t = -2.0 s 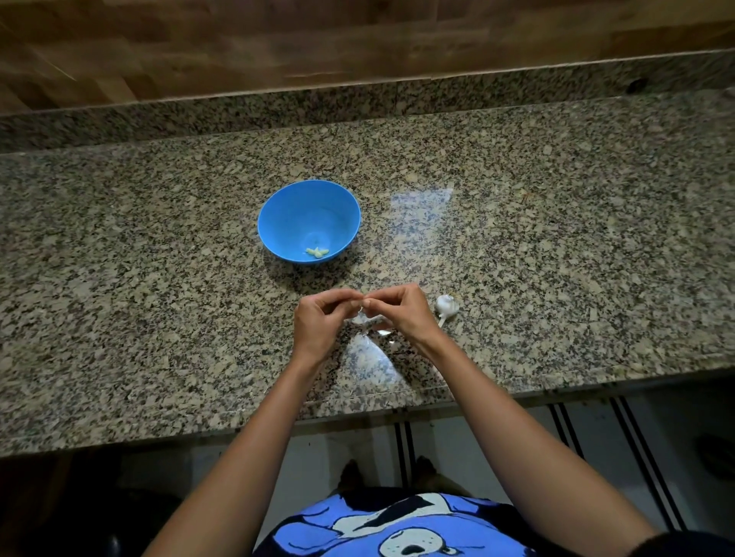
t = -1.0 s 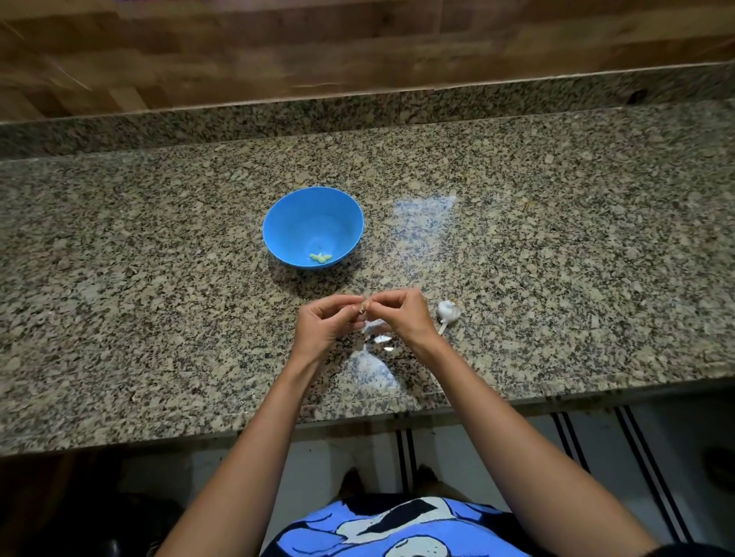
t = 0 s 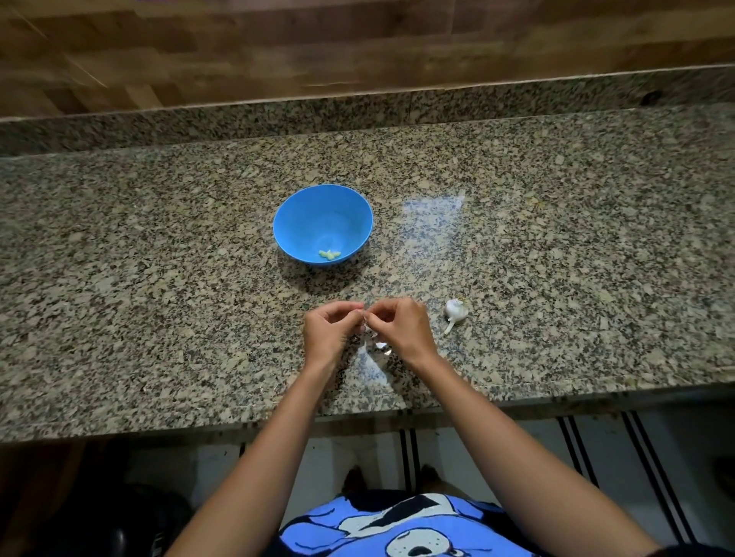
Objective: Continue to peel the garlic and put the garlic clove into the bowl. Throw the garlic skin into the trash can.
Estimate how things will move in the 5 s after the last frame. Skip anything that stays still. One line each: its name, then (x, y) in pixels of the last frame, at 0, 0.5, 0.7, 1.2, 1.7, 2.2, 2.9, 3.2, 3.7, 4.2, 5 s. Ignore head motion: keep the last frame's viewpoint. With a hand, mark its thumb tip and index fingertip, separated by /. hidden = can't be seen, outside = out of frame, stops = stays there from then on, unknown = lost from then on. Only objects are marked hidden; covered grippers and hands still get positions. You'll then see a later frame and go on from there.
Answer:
small garlic clove: (364, 311) (366, 313) (363, 315) (327, 309) hidden hidden hidden hidden hidden hidden hidden
bunch of papery garlic skins: (380, 343) hidden hidden hidden (416, 327) (389, 339) (394, 339) (407, 339) (396, 343) (307, 358) outside
left hand: (363, 314)/(363, 306) (364, 315)/(363, 310) (361, 316)/(362, 309) (321, 313)/(327, 304) (392, 338)/(392, 313) (381, 325)/(380, 315) (376, 328)/(376, 300) (362, 317)/(370, 300) (351, 391)/(359, 378) (252, 364)/(248, 357) outside
right hand: (363, 313)/(363, 314) (369, 315)/(364, 314) (369, 313)/(364, 317) (402, 297)/(397, 313) (421, 319)/(413, 320) (387, 339)/(389, 338) (392, 338)/(392, 333) (408, 335)/(406, 331) (396, 340)/(394, 336) (304, 358)/(302, 355) outside

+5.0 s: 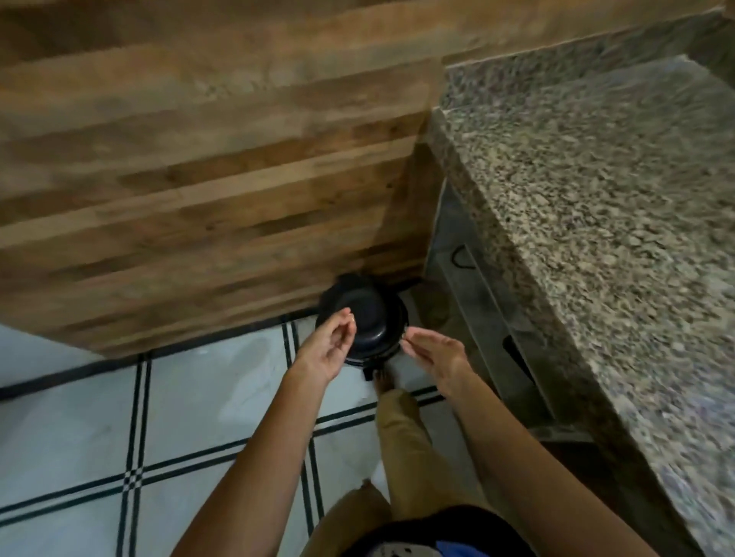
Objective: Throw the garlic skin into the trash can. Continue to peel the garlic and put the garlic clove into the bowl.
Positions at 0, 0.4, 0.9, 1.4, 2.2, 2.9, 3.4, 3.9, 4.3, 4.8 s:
bunch of papery garlic skins: (405, 334) (390, 331) (372, 316) (378, 310) hidden hidden hidden hidden hidden hidden
left hand: (352, 318)/(352, 313) (349, 309)/(350, 306) (351, 315)/(353, 312) (350, 321)/(359, 314) outside outside outside outside outside outside
right hand: (411, 342)/(406, 330) (394, 330)/(392, 328) (366, 313)/(373, 317) (372, 311)/(373, 309) outside outside outside outside outside outside

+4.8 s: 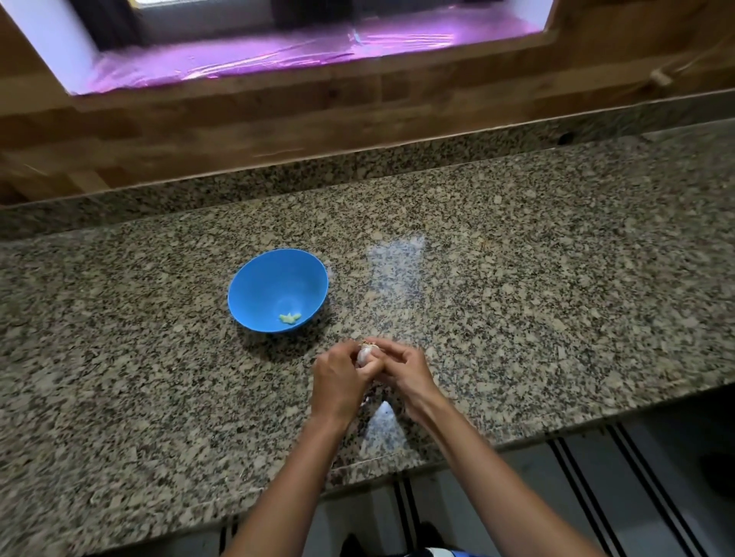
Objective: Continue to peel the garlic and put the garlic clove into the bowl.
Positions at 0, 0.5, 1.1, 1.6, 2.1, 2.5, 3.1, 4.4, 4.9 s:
white garlic bulb: (369, 355) (365, 365) (372, 370) (395, 361) (418, 353) stops
left hand: (379, 354)/(368, 359) (371, 364)/(368, 366) (350, 360)/(359, 361) (342, 379)/(333, 374) (332, 384)/(327, 383) (342, 396)/(341, 397) (333, 389)/(339, 380) (341, 379)/(337, 367) (336, 380)/(335, 372)
right hand: (369, 353)/(365, 341) (366, 359)/(358, 354) (364, 357)/(365, 353) (393, 356)/(397, 330) (360, 370)/(352, 374) (359, 371)/(352, 376) (350, 383)/(342, 374) (342, 377)/(340, 376) (338, 379)/(332, 375)

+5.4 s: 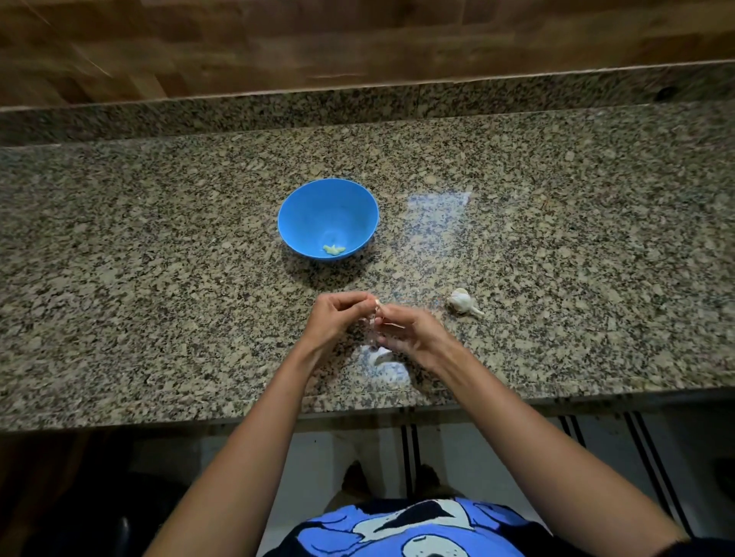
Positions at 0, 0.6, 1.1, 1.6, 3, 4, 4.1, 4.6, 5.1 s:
small garlic clove: (378, 306) (370, 314) (388, 314) (387, 311) (379, 313) (382, 321) (382, 321) (382, 322) (360, 314)
left hand: (373, 306)/(375, 304) (367, 319)/(370, 311) (388, 316)/(385, 310) (386, 311)/(383, 304) (378, 312)/(375, 299) (380, 324)/(381, 311) (380, 326)/(380, 314) (382, 329)/(379, 320) (358, 318)/(362, 313)
right hand: (379, 312)/(371, 312) (391, 310)/(391, 301) (390, 318)/(390, 313) (384, 313)/(384, 306) (381, 317)/(377, 311) (383, 322)/(377, 328) (382, 323)/(376, 329) (380, 326)/(377, 327) (396, 313)/(388, 326)

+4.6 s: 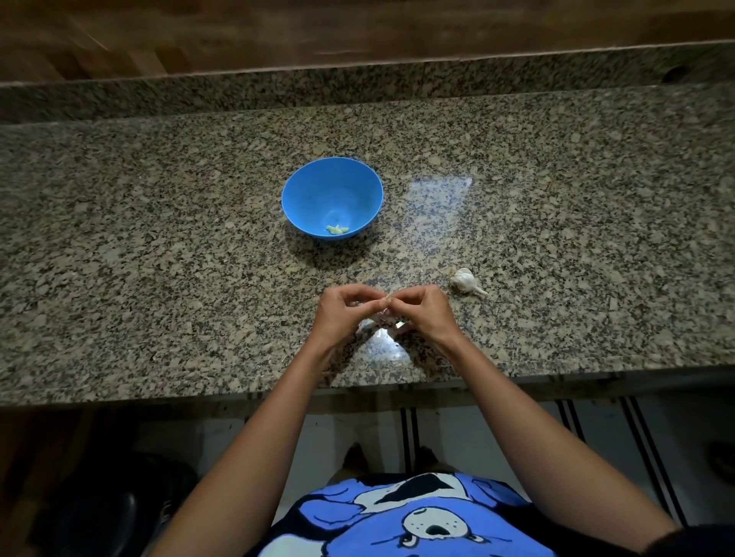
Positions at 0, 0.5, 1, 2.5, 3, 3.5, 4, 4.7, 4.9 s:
small garlic clove: (386, 301) (365, 292) (319, 291) hidden (322, 291) stops
bunch of papery garlic skins: hidden (394, 297) (397, 304) (385, 297) (396, 287) (387, 291) (402, 292) (418, 304) (425, 309)
left hand: (386, 307)/(384, 298) (362, 296)/(366, 291) (315, 288)/(317, 283) (386, 297)/(381, 286) (390, 289)/(391, 275) (373, 284)/(371, 279) (310, 293)/(310, 292) (387, 309)/(360, 279) (411, 310)/(401, 275)
right hand: (384, 304)/(381, 305) (400, 291)/(392, 304) (396, 300)/(392, 297) (379, 297)/(384, 295) (395, 289)/(389, 288) (390, 289)/(385, 288) (405, 285)/(404, 276) (426, 297)/(420, 292) (435, 299)/(426, 299)

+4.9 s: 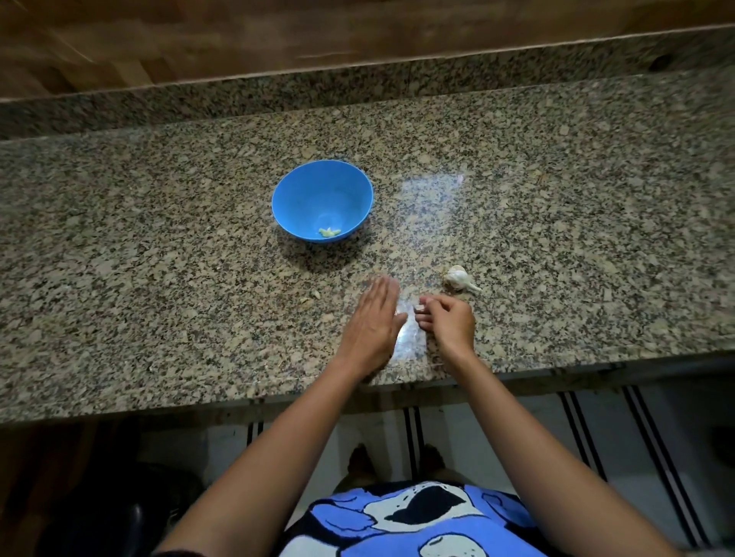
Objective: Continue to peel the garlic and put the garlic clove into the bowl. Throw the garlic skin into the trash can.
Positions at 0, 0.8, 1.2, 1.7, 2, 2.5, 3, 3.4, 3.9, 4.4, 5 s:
bunch of papery garlic skins: (419, 308) (393, 309) (390, 312) (424, 310) (390, 313) (325, 329) (20, 539) outside outside (86, 529) (80, 533)
left hand: (405, 310)/(394, 275) (388, 307)/(393, 287) (366, 298)/(343, 268) (395, 365)/(412, 343) (302, 379)/(329, 365) (250, 340)/(254, 333) outside outside outside outside (78, 555)/(76, 548)
right hand: (429, 297)/(420, 298) (386, 304)/(379, 308) (391, 312)/(389, 312) (425, 307)/(426, 306) (391, 312)/(391, 309) (328, 327)/(325, 326) (37, 527)/(20, 545) outside outside (89, 529)/(88, 530) (75, 535)/(79, 532)

